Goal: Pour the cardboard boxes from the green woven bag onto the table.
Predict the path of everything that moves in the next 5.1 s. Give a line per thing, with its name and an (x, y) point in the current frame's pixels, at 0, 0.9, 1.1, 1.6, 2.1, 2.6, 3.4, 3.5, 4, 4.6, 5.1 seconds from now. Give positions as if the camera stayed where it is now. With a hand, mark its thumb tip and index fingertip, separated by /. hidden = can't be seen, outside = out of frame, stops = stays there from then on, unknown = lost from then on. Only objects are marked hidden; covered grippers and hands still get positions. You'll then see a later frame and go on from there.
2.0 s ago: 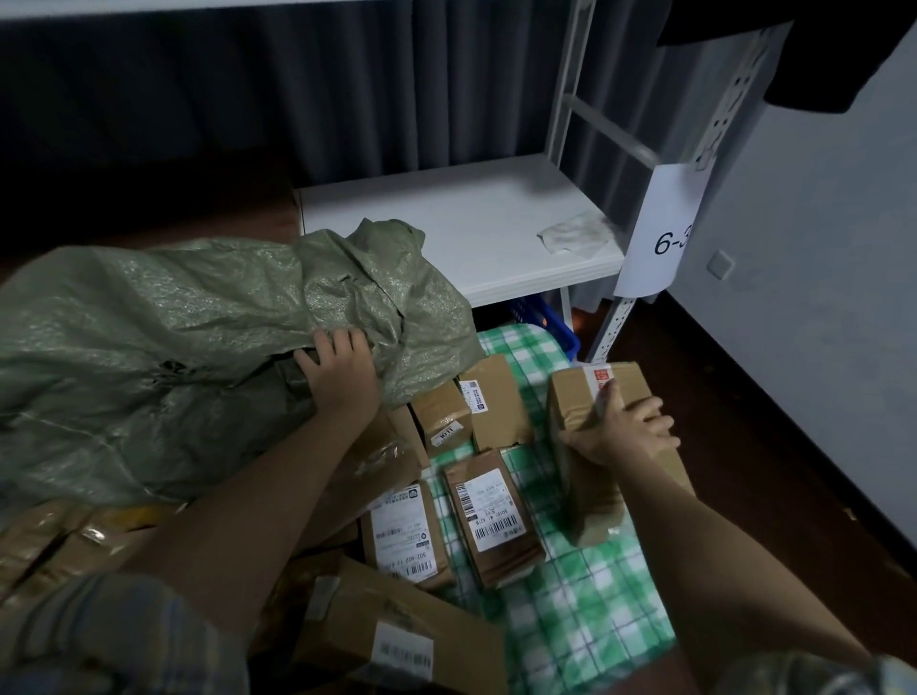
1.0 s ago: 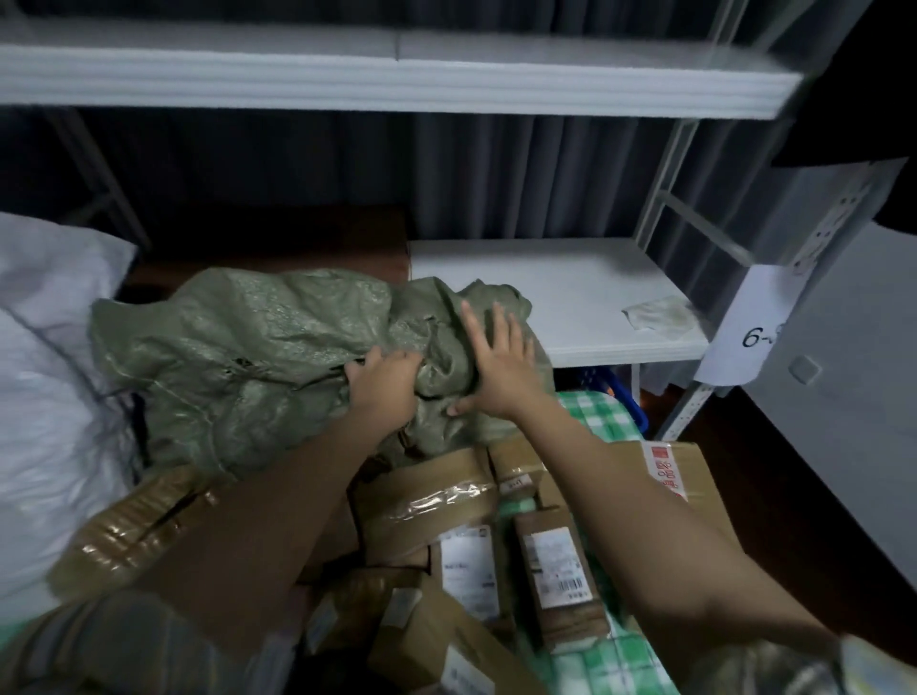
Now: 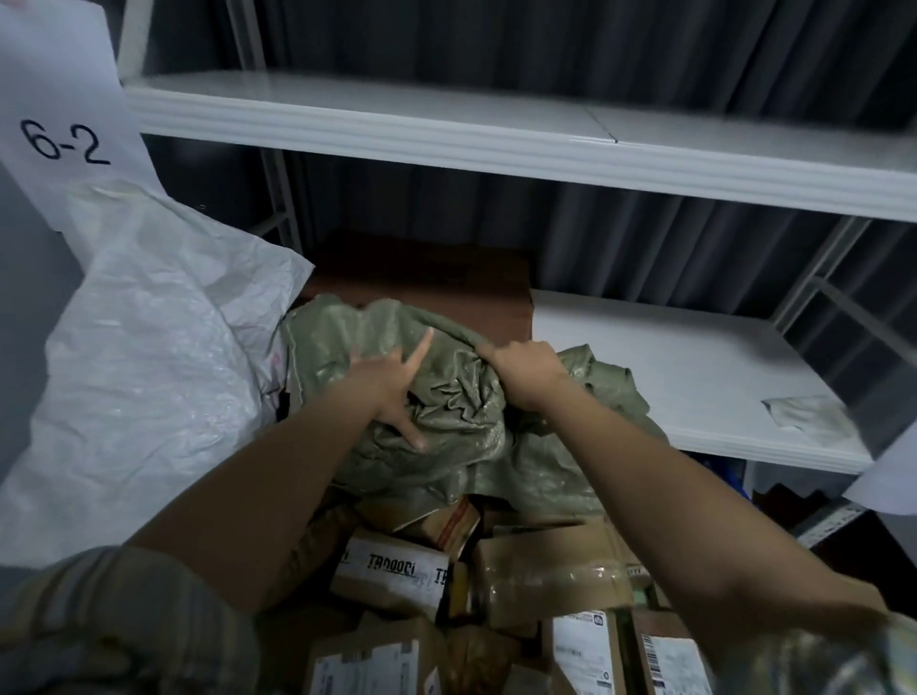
green woven bag: (451, 408) (455, 382) (455, 385) (448, 360) (442, 356) (449, 316) (452, 271) (456, 271) (472, 282) (480, 278) (503, 265)
left hand: (427, 446)/(430, 322) (412, 326)/(420, 299) (406, 326)/(417, 297) (400, 273)/(399, 262) (379, 249)/(384, 235) (356, 169)/(368, 141) (335, 52)/(364, 16) (342, 55)/(371, 19) (366, 64)/(401, 24) (367, 35)/outside (383, 11)/outside
right hand: (507, 369)/(476, 340) (508, 307)/(489, 272) (502, 309)/(489, 274) (491, 264)/(487, 229) (488, 243)/(481, 205) (520, 174)/(504, 135) (532, 66)/(529, 31) (537, 68)/(536, 38) (561, 86)/(562, 64) (578, 71)/(585, 49) (608, 33)/(610, 1)

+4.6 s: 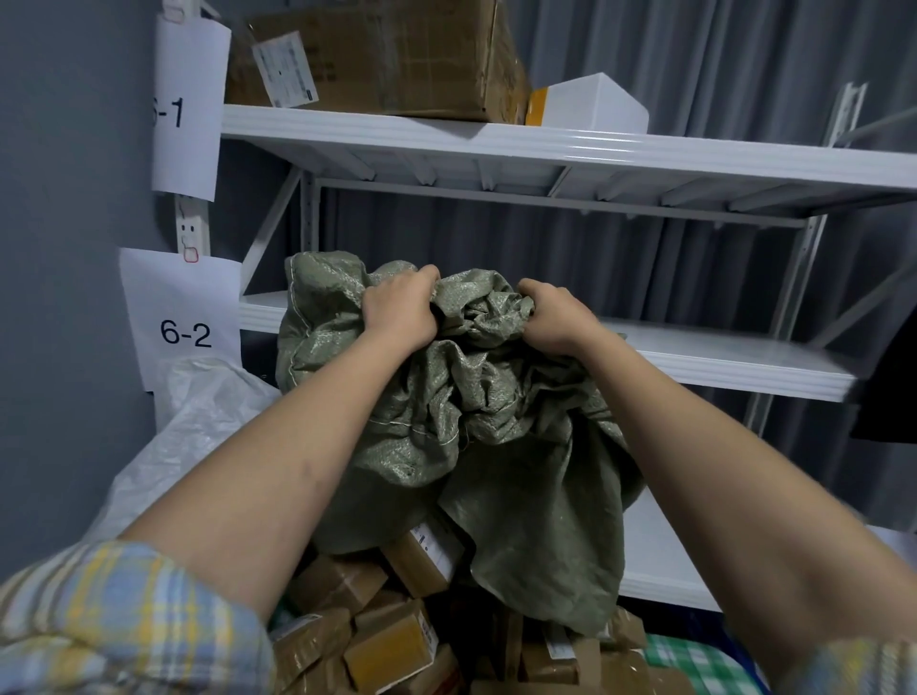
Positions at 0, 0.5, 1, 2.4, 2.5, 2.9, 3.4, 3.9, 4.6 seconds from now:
green woven bag: (466, 416) (479, 407) (482, 408) (481, 366) (477, 360) (465, 340) (460, 321) (451, 313) (387, 301)
left hand: (412, 301)/(432, 279) (422, 294)/(442, 267) (425, 291)/(447, 261) (464, 370)/(438, 240) (467, 373)/(434, 240) (444, 315)/(407, 243) unknown
right hand: (511, 316)/(513, 307) (522, 303)/(523, 290) (530, 305)/(528, 287) (538, 288)/(529, 261) (519, 276)/(513, 255) (480, 241)/(493, 250) (502, 303)/(562, 200) (452, 356)/(455, 299) (434, 279)/(449, 271)

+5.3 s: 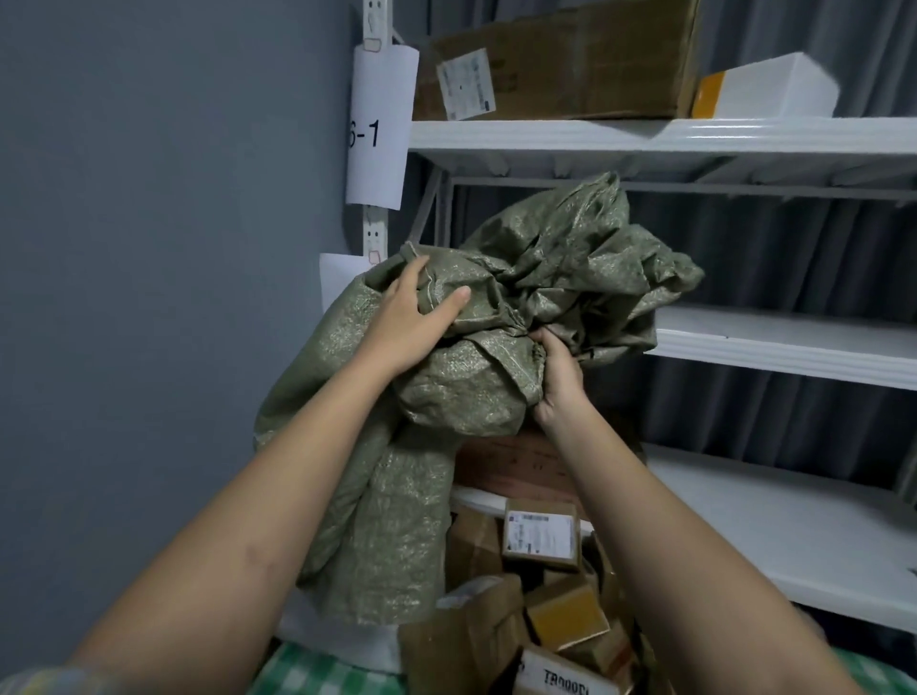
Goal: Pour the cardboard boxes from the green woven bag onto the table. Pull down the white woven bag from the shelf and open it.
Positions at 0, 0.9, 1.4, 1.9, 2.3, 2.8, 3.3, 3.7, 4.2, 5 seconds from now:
green woven bag: (458, 358) (322, 510) (239, 536) (190, 592) (198, 610) (198, 644) (199, 663) (199, 667) (220, 645) (462, 657)
left hand: (468, 287)/(427, 253) (316, 453)/(307, 400) (263, 536)/(225, 485) (227, 560)/(232, 486) (215, 644)/(231, 633) (216, 634)/(218, 634) outside/(257, 654) outside/(255, 656) (240, 660)/(240, 656) (474, 579)/(464, 572)
right hand: (514, 335)/(511, 336) (386, 480)/(372, 485) (296, 557)/(303, 539) (282, 644)/(307, 630) (295, 614)/(328, 569) outside/(235, 686) outside/(288, 623) outside/(286, 632) (323, 632)/(328, 590) (540, 586)/(528, 583)

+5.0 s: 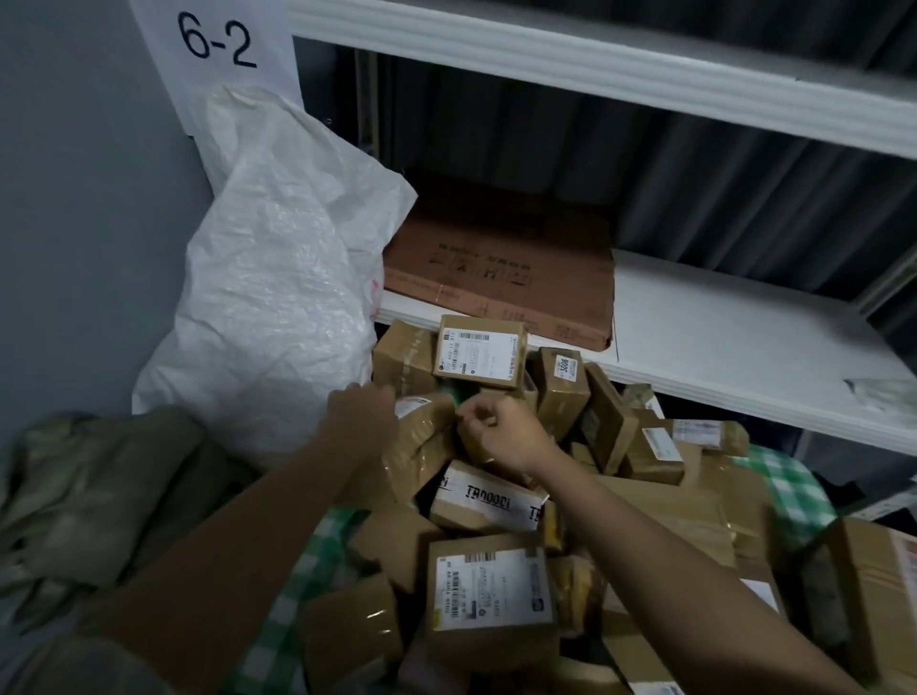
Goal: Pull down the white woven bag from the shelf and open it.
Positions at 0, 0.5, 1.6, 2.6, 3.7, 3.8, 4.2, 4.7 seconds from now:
small cardboard box labeled 2007: (652, 447) (652, 447) (652, 447) (664, 445) (550, 443) (543, 454) (557, 495) (557, 495)
small cardboard box with narrow white label: (709, 434) (709, 434) (709, 434) (687, 438) (632, 436) (647, 435) (635, 454) (635, 454)
left hand: (392, 407)/(382, 397) (405, 418)/(396, 399) (620, 422)/(616, 394) (690, 429)/(678, 406) (576, 483)/(535, 429) (578, 496)/(529, 435) (567, 411)/(540, 409) (604, 377)/(597, 367)
right hand: (470, 416)/(457, 411) (489, 431)/(474, 426) (665, 457)/(650, 451) (742, 462)/(723, 418) (667, 463)/(649, 425) (650, 466)/(633, 436) (634, 411)/(620, 405) (662, 387)/(663, 379)

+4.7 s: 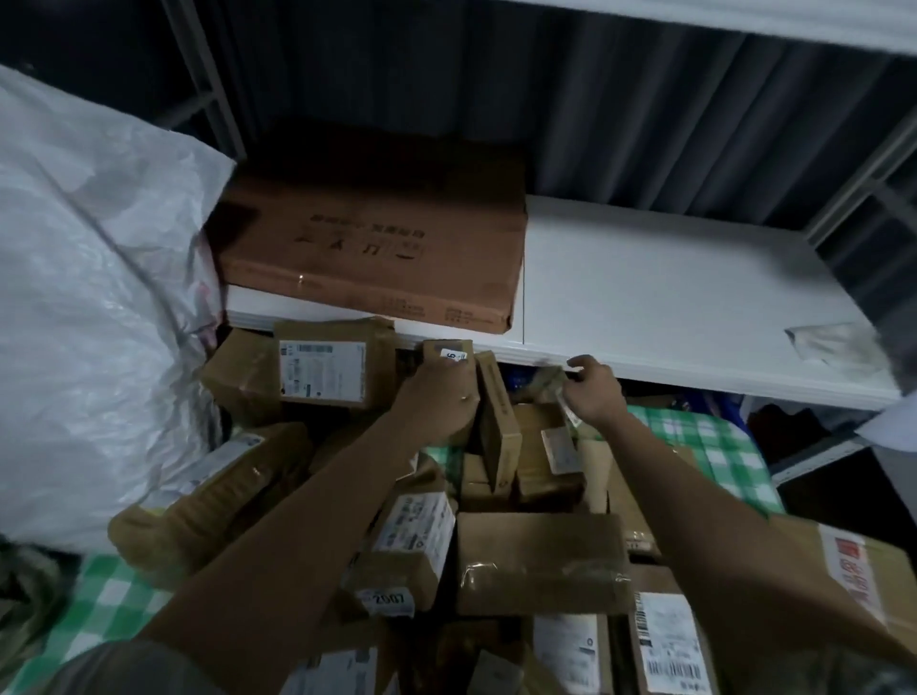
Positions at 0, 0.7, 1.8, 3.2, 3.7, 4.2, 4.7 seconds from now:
small cardboard box labeled 3006: (449, 365) (449, 365) (449, 365) (449, 365) (451, 387) (457, 369) (462, 378)
slim taped cardboard box: (552, 390) (554, 408) (625, 397) (724, 609) hidden hidden hidden
small cardboard box with narrow white label: (547, 451) (547, 451) (555, 488) (559, 491) (559, 491) hidden hidden
left hand: (473, 388)/(470, 373) (523, 387)/(517, 393) (592, 464)/(567, 434) (560, 421)/(557, 397) (407, 351)/(399, 314) (369, 419)/(364, 309) (348, 403)/(335, 304)
right hand: (560, 382)/(566, 368) (549, 401)/(516, 377) (640, 420)/(641, 369) (594, 437)/(584, 409) (466, 379)/(458, 362) (409, 407)/(417, 399) (409, 426)/(418, 424)

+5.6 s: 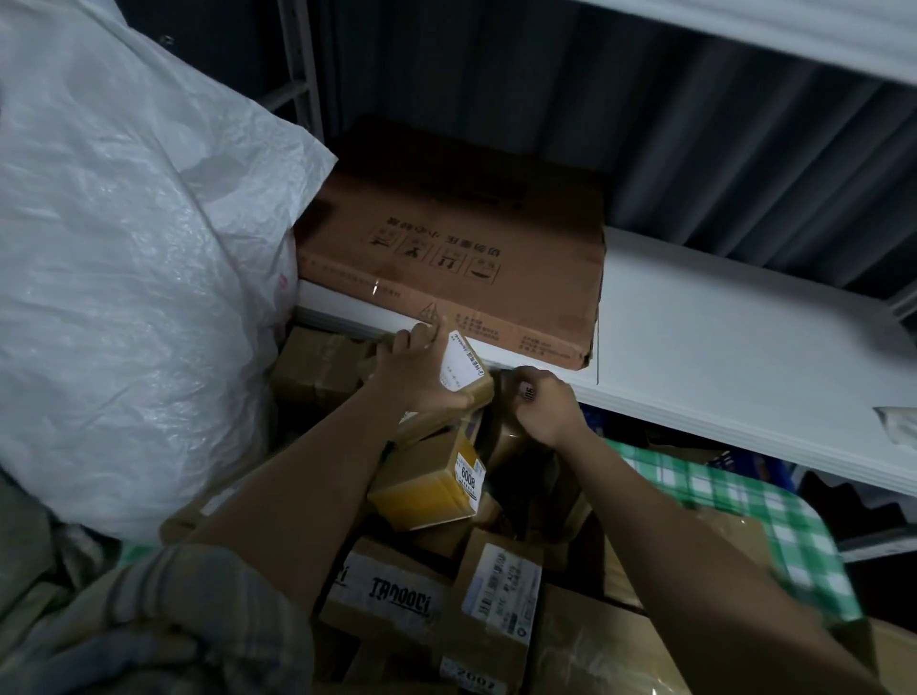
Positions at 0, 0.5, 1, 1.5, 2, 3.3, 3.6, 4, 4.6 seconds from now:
white woven bag: (143, 272) (143, 272) (143, 272) (143, 272) (137, 289) (33, 278) outside outside outside
small cardboard box labeled 3006: (513, 413) (534, 406) (534, 406) (534, 406) (534, 406) (534, 406) (534, 406) hidden hidden
left hand: (476, 398)/(447, 314) (450, 387)/(455, 336) (309, 416)/(314, 407) (74, 393)/(75, 362) (27, 309)/outside outside outside outside outside
right hand: (517, 398)/(508, 381) (508, 403)/(494, 382) (421, 417)/(406, 398) (208, 373)/(221, 372) (68, 236)/(230, 204) outside outside outside outside

